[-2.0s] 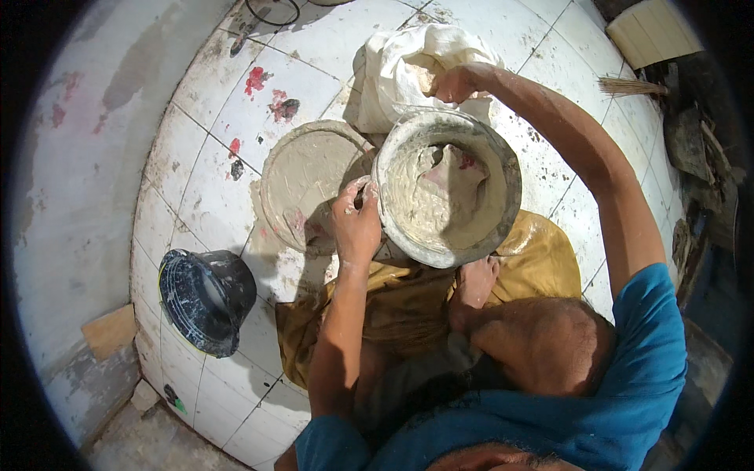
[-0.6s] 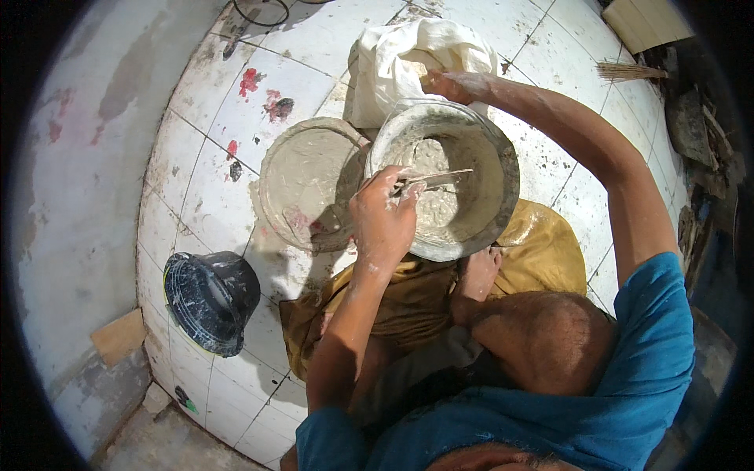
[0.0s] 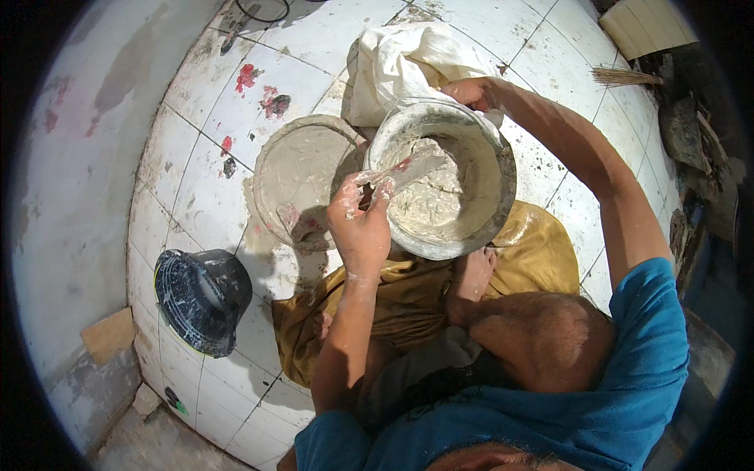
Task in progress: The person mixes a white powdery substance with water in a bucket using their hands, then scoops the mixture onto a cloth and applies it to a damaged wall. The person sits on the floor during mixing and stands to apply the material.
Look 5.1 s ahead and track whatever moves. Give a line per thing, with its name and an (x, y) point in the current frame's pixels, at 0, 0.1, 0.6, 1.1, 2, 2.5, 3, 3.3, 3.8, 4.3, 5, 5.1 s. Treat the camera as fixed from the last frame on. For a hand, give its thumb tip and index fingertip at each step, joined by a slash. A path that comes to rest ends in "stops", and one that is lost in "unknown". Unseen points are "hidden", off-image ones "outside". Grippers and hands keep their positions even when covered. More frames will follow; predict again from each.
wide scraper with red stain: (406, 168) (405, 166) (391, 151) (385, 154) (385, 171) (395, 165) (396, 168) (389, 164) (388, 157) (378, 165) (369, 156) (344, 158)
left hand: (395, 181)/(389, 173) (381, 184)/(375, 177) (367, 178)/(360, 169) (363, 178)/(358, 171) (360, 192)/(354, 186) (368, 190)/(358, 178) (371, 187)/(365, 179) (362, 187)/(355, 179) (359, 178)/(355, 174) (350, 182)/(344, 176) (346, 173)/(338, 175) (319, 175)/(308, 174)
right hand: (440, 100)/(433, 106) (424, 87)/(419, 99) (476, 65)/(455, 70) (471, 148)/(460, 134) (427, 107)/(418, 104) (458, 125)/(445, 121) (468, 124)/(453, 121) (460, 52)/(448, 59) (469, 142)/(457, 124) (464, 161)/(453, 144) (471, 185)/(461, 164) (471, 182)/(461, 158)

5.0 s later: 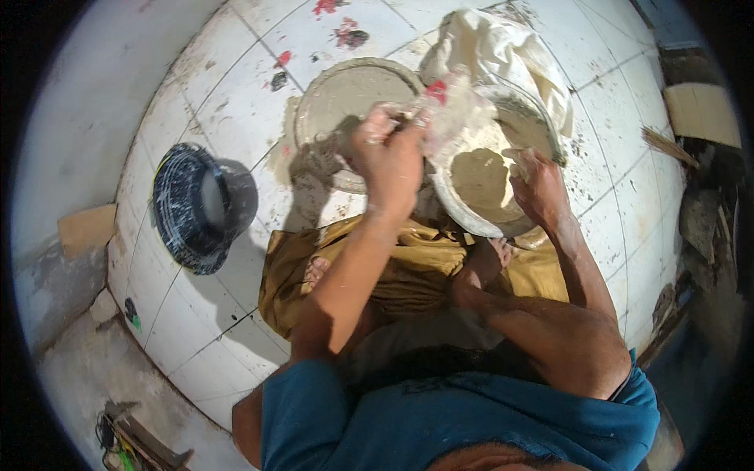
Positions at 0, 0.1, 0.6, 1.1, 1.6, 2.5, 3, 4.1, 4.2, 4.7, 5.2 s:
black plastic bucket with yellow handle: (204, 207) (204, 207) (204, 207) (204, 207) (203, 203) (326, 60) (429, 51) (455, 54) (459, 55) (457, 61) (470, 66)
wide scraper with red stain: (448, 110) (422, 103) (356, 132) (351, 147) stops
left hand: (421, 116)/(414, 115) (393, 109)/(383, 103) (339, 143)/(335, 137) (286, 197)/(291, 189) (217, 240)/(230, 228) (248, 189)/(252, 173) (326, 167)/(340, 148) (341, 167)/(366, 140) (347, 164)/(374, 137) (359, 164)/(374, 138) (367, 163)/(379, 136)
right hand: (517, 177)/(514, 154) (519, 173)/(517, 148) (508, 165)/(502, 146) (515, 160)/(511, 144) (507, 155)/(505, 137) (481, 128)/(477, 132) (487, 120)/(468, 121) (483, 110)/(466, 115) (483, 111)/(467, 117) (476, 115)/(469, 118) (478, 114)/(471, 112)

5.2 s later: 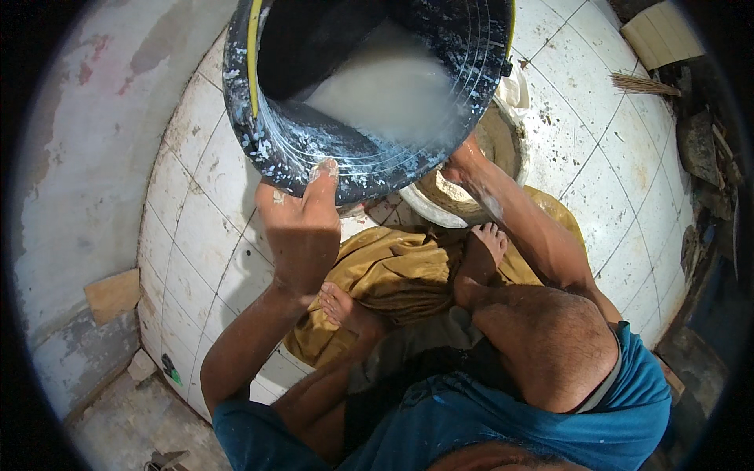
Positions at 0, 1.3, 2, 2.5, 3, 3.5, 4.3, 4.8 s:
black plastic bucket with yellow handle: (368, 80) (397, 113) (374, 125) (213, 203) (218, 254) stops
narrow putty knife: hidden hidden hidden hidden hidden (339, 172) (468, 154) (469, 128)
left hand: (317, 188)/(319, 163) (327, 145)/(311, 126) (268, 176)/(270, 152) (197, 269)/(199, 259) (234, 302)/(234, 293) (234, 307)/(254, 290) (368, 223)/(363, 203) (410, 196)/(405, 193)
right hand: (429, 116)/(427, 116) (440, 97)/(433, 98) (462, 126)/(465, 130) (480, 140)/(477, 136) (363, 152)/(346, 148) (345, 167)/(328, 160) (487, 154)/(491, 157) (478, 131)/(476, 127)

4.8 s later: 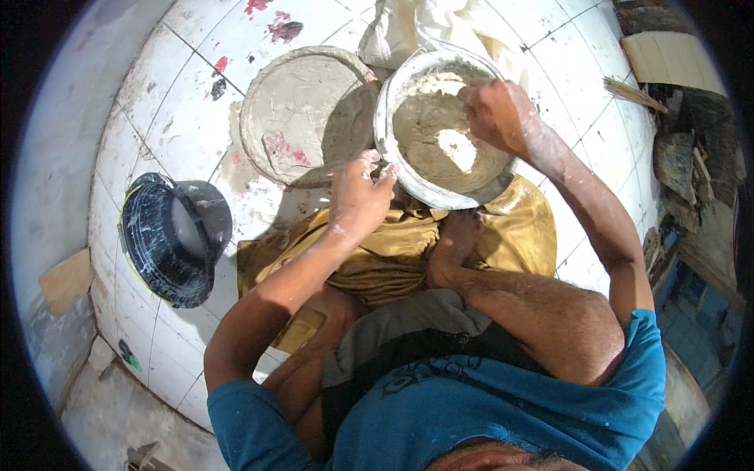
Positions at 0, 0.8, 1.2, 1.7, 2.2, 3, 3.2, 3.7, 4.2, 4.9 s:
narrow putty knife: (464, 104) (442, 173) (466, 105) (449, 120) (435, 95) (438, 123) (449, 92) (448, 162) (449, 116) (450, 146)
right hand: (475, 108)/(472, 103) (471, 181)/(460, 168) (478, 113)/(475, 106) (459, 124)/(465, 119) (451, 105)/(451, 99) (458, 132)/(450, 120) (471, 104)/(468, 94) (472, 171)/(465, 155) (468, 118)/(464, 110) (473, 151)/(474, 146)

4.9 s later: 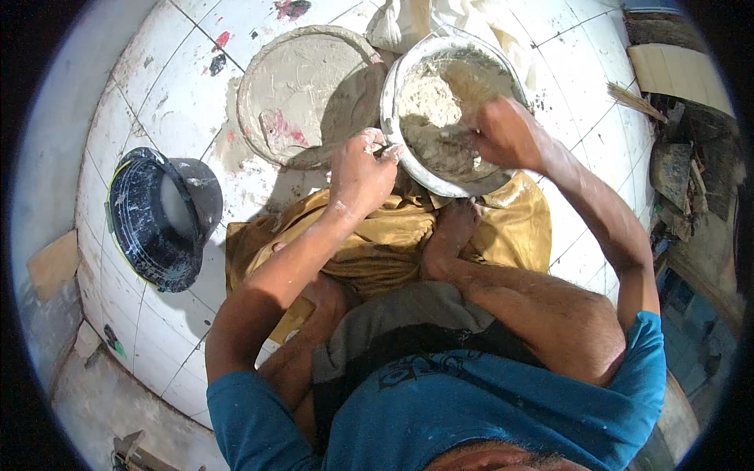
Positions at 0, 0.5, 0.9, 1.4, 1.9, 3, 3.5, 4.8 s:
narrow putty knife: (455, 134) (436, 115) (448, 80) (439, 157) (458, 78) (423, 92) (455, 139) (443, 159)
right hand: (478, 141)/(479, 136) (460, 115)/(452, 104) (470, 89)/(472, 83) (477, 171)/(459, 155) (484, 88)/(481, 77) (447, 95)/(441, 90) (504, 138)/(488, 131) (477, 157)/(473, 152)

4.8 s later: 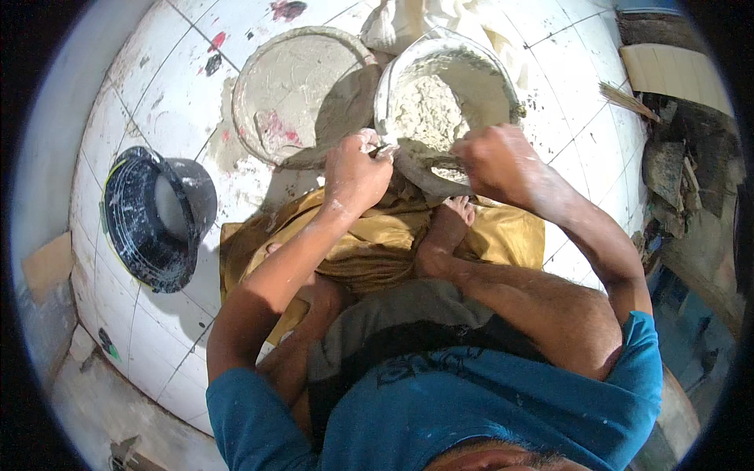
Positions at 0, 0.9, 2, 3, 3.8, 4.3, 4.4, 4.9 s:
narrow putty knife: (438, 158) (441, 100) (440, 85) (438, 107) (433, 101) (434, 101) (429, 103) (430, 96)
left hand: (390, 150)/(382, 145) (248, 114)/(242, 96) unknown
right hand: (472, 155)/(468, 151) (460, 110)/(464, 107) (452, 100)/(452, 89) (450, 110)/(457, 108) (450, 117)/(458, 117) (453, 126)/(456, 125) (448, 113)/(453, 111) (451, 112)/(456, 111)

